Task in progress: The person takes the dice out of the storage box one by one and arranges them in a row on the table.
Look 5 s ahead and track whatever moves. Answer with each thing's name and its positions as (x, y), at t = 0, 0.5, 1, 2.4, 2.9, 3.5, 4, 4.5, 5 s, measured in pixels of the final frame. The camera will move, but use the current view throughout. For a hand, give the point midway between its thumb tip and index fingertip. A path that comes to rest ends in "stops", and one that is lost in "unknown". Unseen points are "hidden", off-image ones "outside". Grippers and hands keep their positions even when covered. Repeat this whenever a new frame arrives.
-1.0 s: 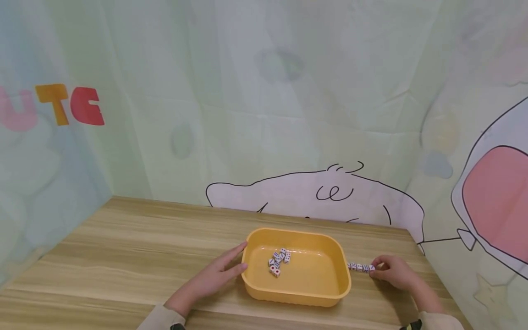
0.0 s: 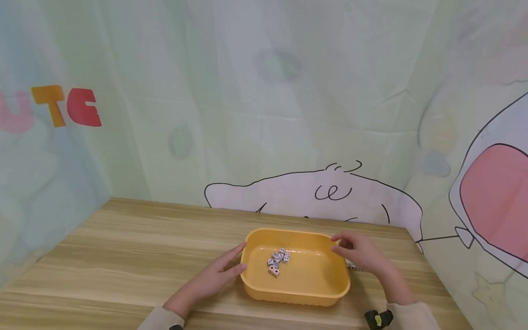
small white die: (276, 271) (276, 271) (276, 271) (276, 271) (275, 272) (278, 269) (300, 258) (335, 251) (364, 254)
right hand: (320, 244) (298, 246) (279, 256) (266, 271) (265, 273) (267, 270) (289, 260) (321, 253) (349, 256)

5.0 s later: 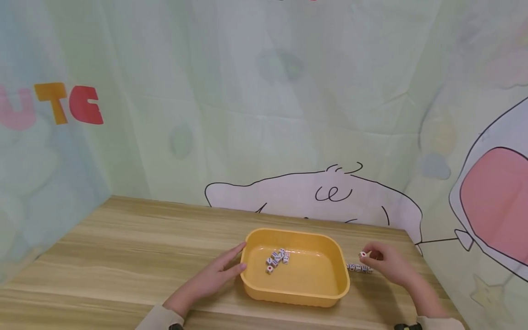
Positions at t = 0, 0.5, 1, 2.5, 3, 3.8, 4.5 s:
small white die: (364, 255) (379, 263) (378, 267) stops
right hand: (348, 257) (365, 264) (364, 268) (346, 249) (321, 244) (289, 251) (276, 254)

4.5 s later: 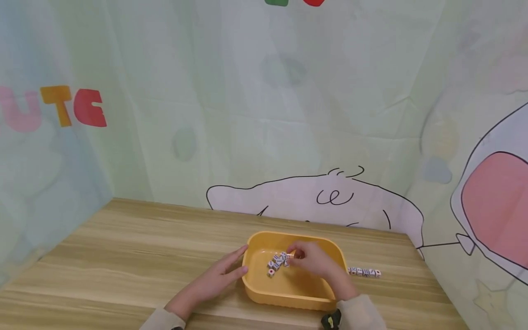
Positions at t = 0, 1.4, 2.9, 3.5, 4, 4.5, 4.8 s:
small white die: (287, 262) (287, 263) (295, 256) (353, 248) (380, 263) (385, 269) (384, 273)
right hand: (277, 257) (277, 262) (284, 258) (338, 249) (366, 263) (371, 269) (371, 272)

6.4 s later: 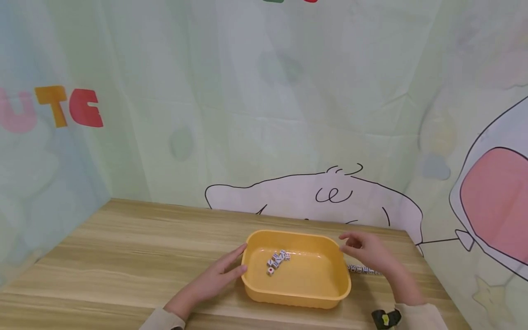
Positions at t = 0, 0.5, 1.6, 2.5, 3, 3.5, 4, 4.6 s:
small white die: (287, 257) (287, 257) (287, 257) (287, 256) (288, 258) (288, 252) (296, 249) (325, 246)
right hand: (328, 242) (301, 245) (278, 253) (278, 257) (278, 259) (279, 254) (285, 249) (313, 246)

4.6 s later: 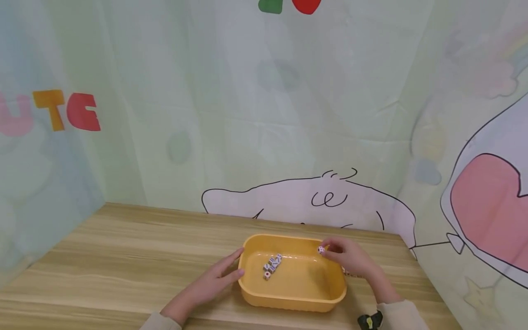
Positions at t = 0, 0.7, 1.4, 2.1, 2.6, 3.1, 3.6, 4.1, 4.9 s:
small white die: (321, 249) (363, 255) (383, 268) (384, 274) stops
right hand: (309, 249) (349, 256) (371, 267) (371, 272) (372, 268) (354, 251) (326, 249) (297, 252) (263, 263)

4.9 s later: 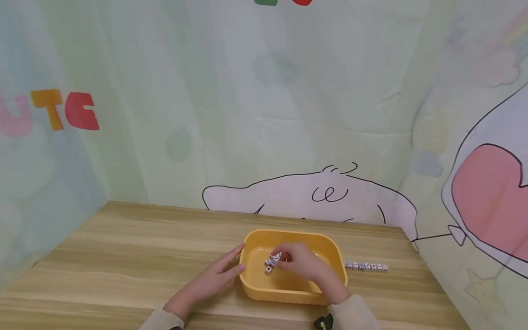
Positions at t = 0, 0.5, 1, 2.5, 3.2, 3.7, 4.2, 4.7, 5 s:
small white die: (268, 270) (268, 270) (268, 270) (269, 270) (292, 258) (311, 253) (341, 251) (379, 254) (388, 258)
right hand: (265, 259) (257, 263) (258, 267) (258, 270) (281, 259) (299, 254) (326, 253) (364, 254) (374, 258)

